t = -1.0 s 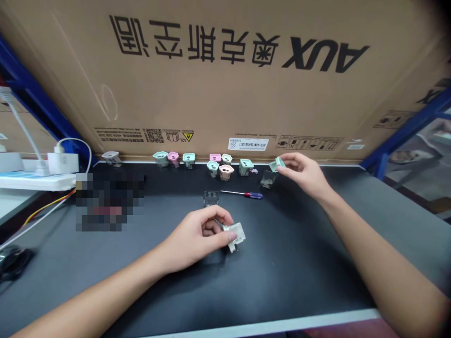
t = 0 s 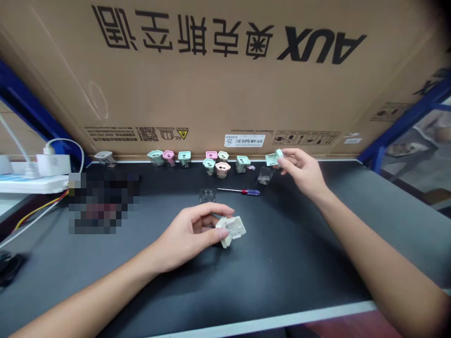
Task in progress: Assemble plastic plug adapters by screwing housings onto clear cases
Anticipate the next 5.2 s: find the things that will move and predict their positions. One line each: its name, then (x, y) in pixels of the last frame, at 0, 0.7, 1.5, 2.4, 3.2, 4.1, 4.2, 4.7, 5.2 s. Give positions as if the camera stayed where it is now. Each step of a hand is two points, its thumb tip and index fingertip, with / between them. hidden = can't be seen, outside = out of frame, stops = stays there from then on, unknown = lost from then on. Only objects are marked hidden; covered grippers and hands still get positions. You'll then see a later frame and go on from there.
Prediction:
white plastic adapter housing: (231, 230) (235, 233) (231, 229) (229, 226) (229, 222) (210, 202) (216, 200) (223, 221) (218, 222)
mint green adapter housing: (274, 159) (270, 164) (268, 169) (265, 167) (264, 167) (264, 171) stops
left hand: (230, 230)/(233, 215) (230, 248)/(238, 225) (231, 244)/(236, 218) (229, 239)/(234, 217) (231, 241)/(233, 214) (217, 220)/(211, 191) (220, 223)/(213, 192) (217, 221)/(215, 189) (184, 206)/(199, 181)
right hand: (277, 160)/(278, 154) (270, 169)/(269, 157) (265, 174)/(267, 164) (267, 172)/(264, 168) (265, 173)/(263, 167) (222, 224)/(222, 189) (220, 224)/(221, 191) (224, 223)/(220, 209) (217, 228)/(214, 213)

